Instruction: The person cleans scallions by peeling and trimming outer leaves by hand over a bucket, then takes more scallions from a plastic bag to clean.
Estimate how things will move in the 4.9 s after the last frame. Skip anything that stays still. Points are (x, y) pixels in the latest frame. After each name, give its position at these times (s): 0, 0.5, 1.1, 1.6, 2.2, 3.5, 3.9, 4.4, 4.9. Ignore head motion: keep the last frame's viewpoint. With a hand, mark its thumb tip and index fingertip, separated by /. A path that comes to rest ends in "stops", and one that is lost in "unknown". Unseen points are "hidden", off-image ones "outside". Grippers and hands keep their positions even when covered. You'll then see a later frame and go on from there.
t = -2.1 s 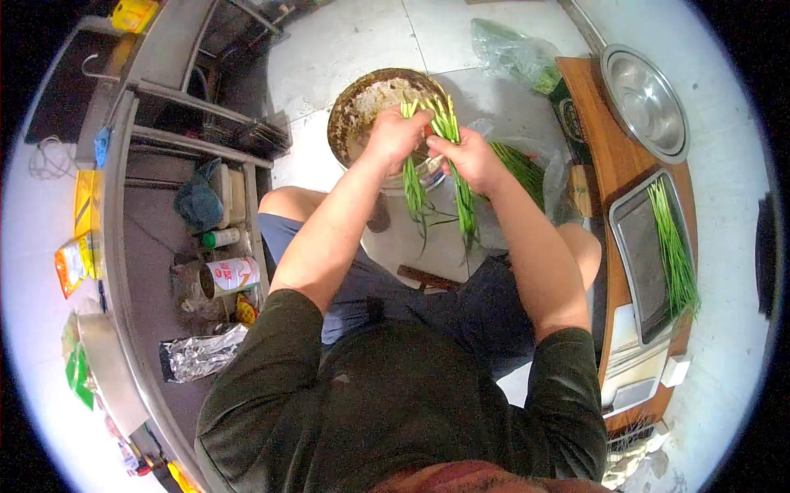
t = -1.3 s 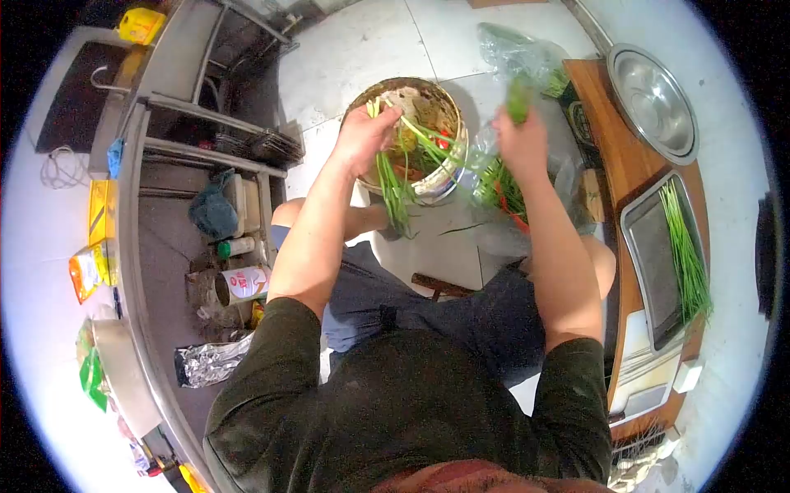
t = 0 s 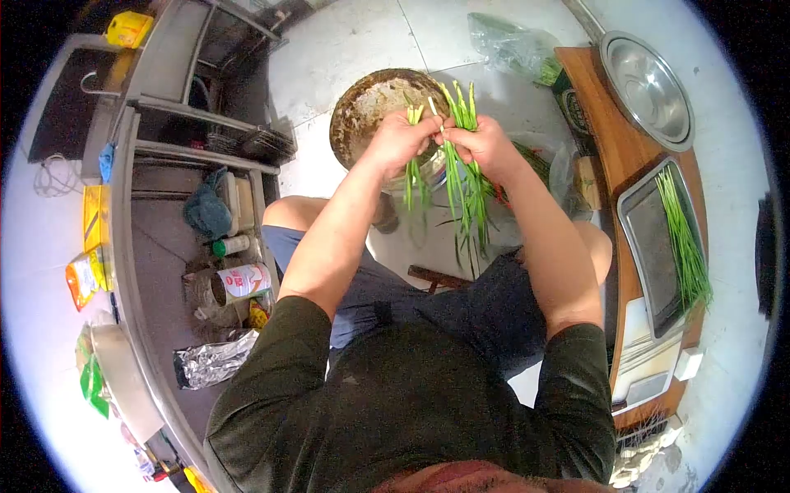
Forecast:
bunch of green scallions: (413, 173) (417, 175) (384, 160) (359, 159) (421, 173) (419, 173) (415, 170) (409, 164) (387, 188)
bunch of green scallions: (467, 168) (476, 165) (478, 166) (498, 150) (478, 162) (480, 168) stops
left hand: (439, 121)/(442, 129) (444, 118)/(444, 126) (391, 93)/(392, 99) (326, 89)/(323, 97) (447, 118)/(445, 119) (440, 121)/(438, 129) (419, 105)/(422, 110) (407, 101)/(408, 106) (381, 115)/(377, 129)
right hand: (445, 134)/(443, 134) (450, 131)/(451, 129) (455, 133)/(457, 131) (492, 100)/(496, 100) (456, 129)/(454, 127) (453, 137)/(454, 138) (458, 132)/(455, 132) (457, 131)/(454, 138) (452, 132)/(450, 142)

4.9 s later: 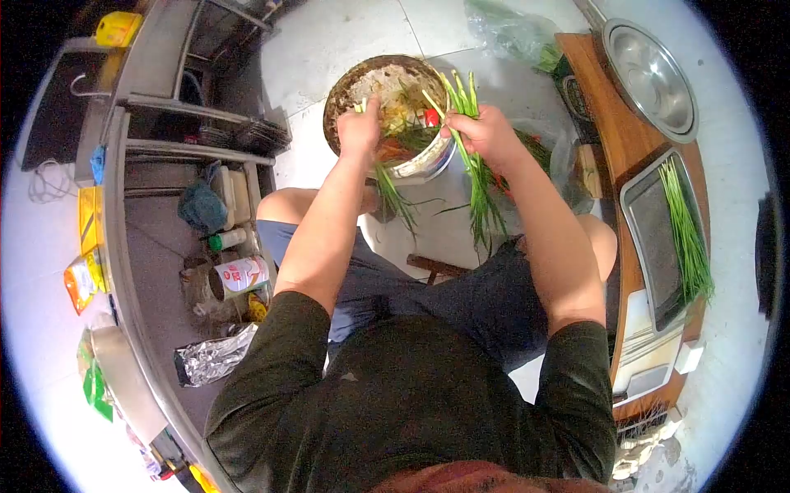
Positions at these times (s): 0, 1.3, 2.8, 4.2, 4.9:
bunch of green scallions: (383, 177) (417, 171) (394, 159) (423, 156) (416, 162)
left hand: (376, 103)/(372, 118) (428, 110)/(424, 124) (367, 92)/(383, 92) (433, 97)/(432, 106) (418, 96)/(417, 106)
right hand: (449, 120)/(447, 130) (440, 130)/(439, 128) (441, 131)/(442, 128) (433, 139)/(433, 139) (449, 109)/(442, 110)

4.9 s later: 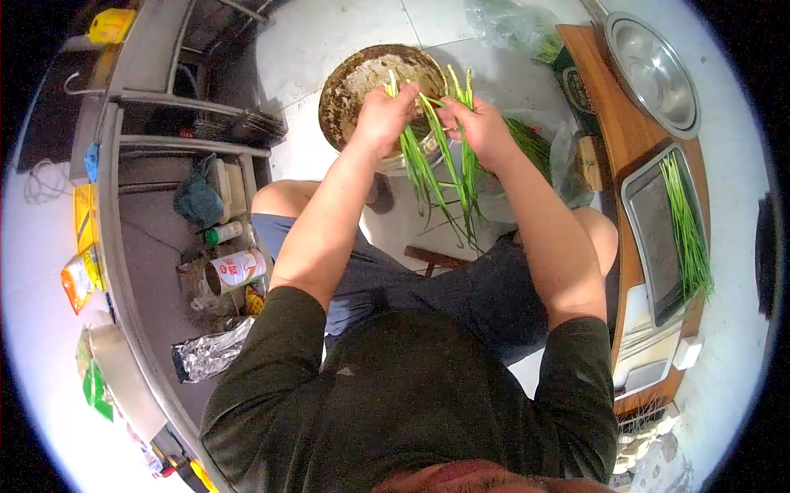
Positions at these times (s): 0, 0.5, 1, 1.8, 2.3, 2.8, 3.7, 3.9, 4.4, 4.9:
bunch of green scallions: (413, 153) (388, 157) (408, 156) (382, 159) (404, 159) (389, 162) (374, 164) (377, 168) (394, 158) (399, 168)
bunch of green scallions: (468, 150) (493, 121) (462, 140) (460, 146) (459, 153) stops
left hand: (416, 86)/(415, 96) (384, 87)/(375, 99) (417, 97)/(414, 107) (378, 93)/(381, 98) (415, 102)/(412, 112) (409, 106)/(406, 119) (385, 102)/(387, 103) (394, 100)/(393, 106) (391, 87)/(394, 102) (412, 104)/(411, 118)
right hand: (448, 99)/(440, 100) (481, 79)/(481, 87) (432, 116)/(438, 115) (434, 115)/(434, 111) (429, 118)/(428, 114) (432, 125)/(428, 123) (433, 118)/(428, 121) (431, 120)/(426, 121) (428, 127)/(425, 127) (431, 121)/(426, 121)

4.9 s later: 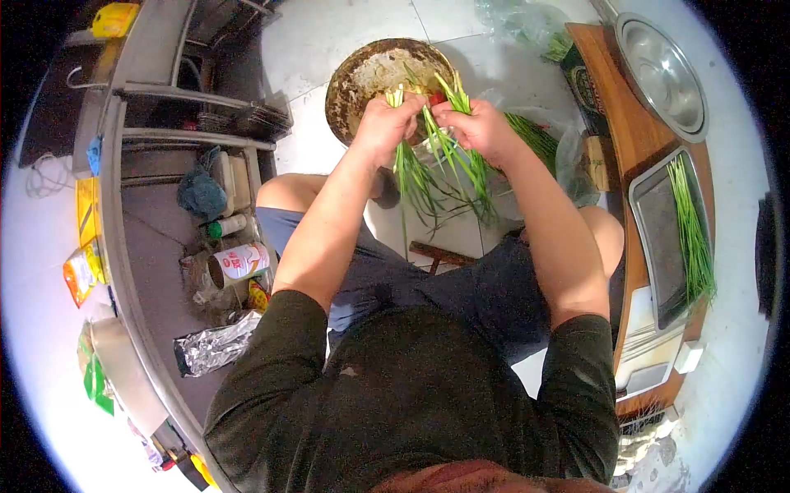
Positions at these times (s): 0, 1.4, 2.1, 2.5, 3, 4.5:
bunch of green scallions: (407, 163) (377, 155) (401, 162) (413, 165) stops
left hand: (421, 98)/(420, 112) (373, 83)/(372, 95) (414, 100)/(418, 108) (428, 105)/(428, 111) (415, 99)/(418, 106) (429, 103)/(429, 111)

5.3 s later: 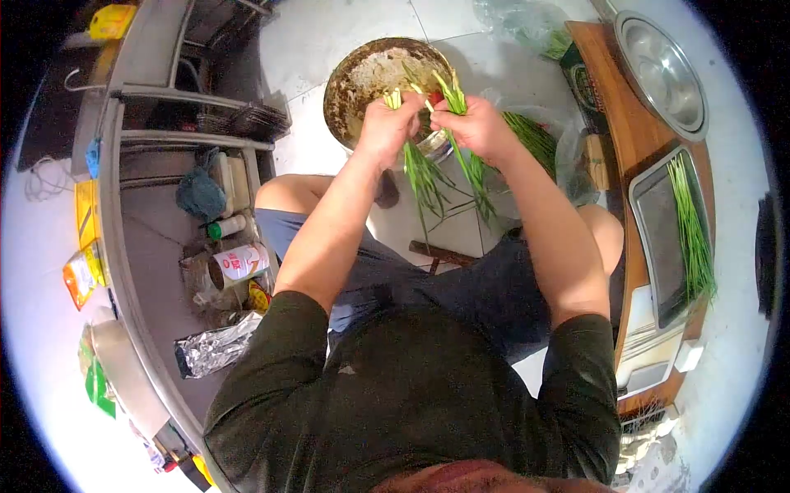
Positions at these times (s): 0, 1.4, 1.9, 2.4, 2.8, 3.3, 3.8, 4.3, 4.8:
bunch of green scallions: (415, 163) (403, 160) (403, 164) (392, 164) (405, 165) (417, 157) (420, 155) (422, 165) (426, 168)
left hand: (420, 99)/(422, 107) (416, 102)/(408, 110) (412, 105)/(407, 108) (393, 94)/(390, 103) (415, 98)/(416, 105) (427, 93)/(429, 99) (445, 93)/(441, 99) (444, 103)/(441, 104) (448, 107)/(444, 114)
right hand: (436, 116)/(434, 116) (429, 119)/(438, 114) (433, 120)/(444, 114) (435, 117)/(445, 114) (431, 116)/(438, 115) (456, 80)/(433, 110) (460, 79)/(434, 108) (457, 79)/(437, 108) (451, 85)/(431, 98)

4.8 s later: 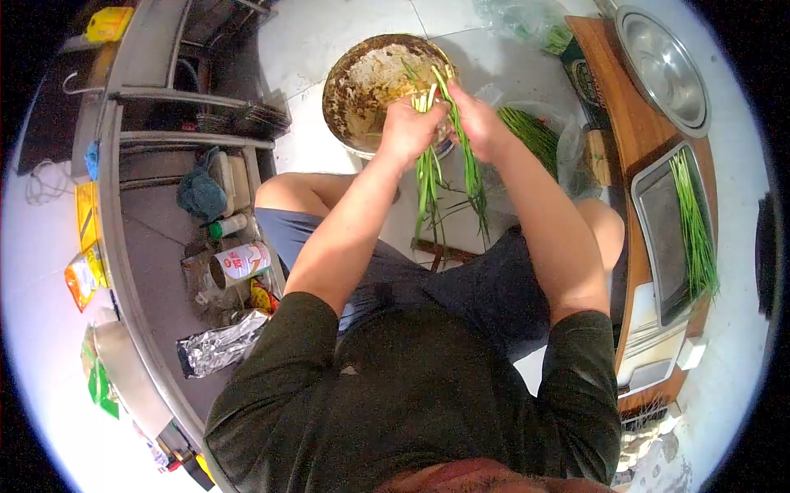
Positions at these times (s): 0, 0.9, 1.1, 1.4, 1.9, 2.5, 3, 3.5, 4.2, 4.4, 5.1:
bunch of green scallions: (426, 165) (428, 170) (426, 170) (426, 172) (402, 165) (398, 157) (400, 157) (377, 154) (408, 158) stops
bunch of green scallions: (467, 148) (461, 150) (458, 150) (454, 150) (461, 146) (459, 145) (463, 138) (502, 132) (473, 147) (468, 148) (461, 157)
left hand: (448, 103)/(444, 111) (455, 114)/(451, 118) (451, 115)/(448, 115) (448, 115)/(443, 110) (407, 101)/(405, 106) (414, 91)/(411, 104) (414, 93)/(411, 101) (388, 93)/(383, 104) (423, 98)/(423, 101) stops
right hand: (450, 81)/(431, 94) (451, 85)/(434, 94) (451, 86)/(433, 95) (450, 87)/(432, 96) (452, 90)/(442, 99) (444, 105)/(430, 107) (457, 101)/(445, 97) (475, 88)/(476, 88) (439, 113)/(439, 106) (437, 114)/(438, 107) (433, 114)/(427, 122)

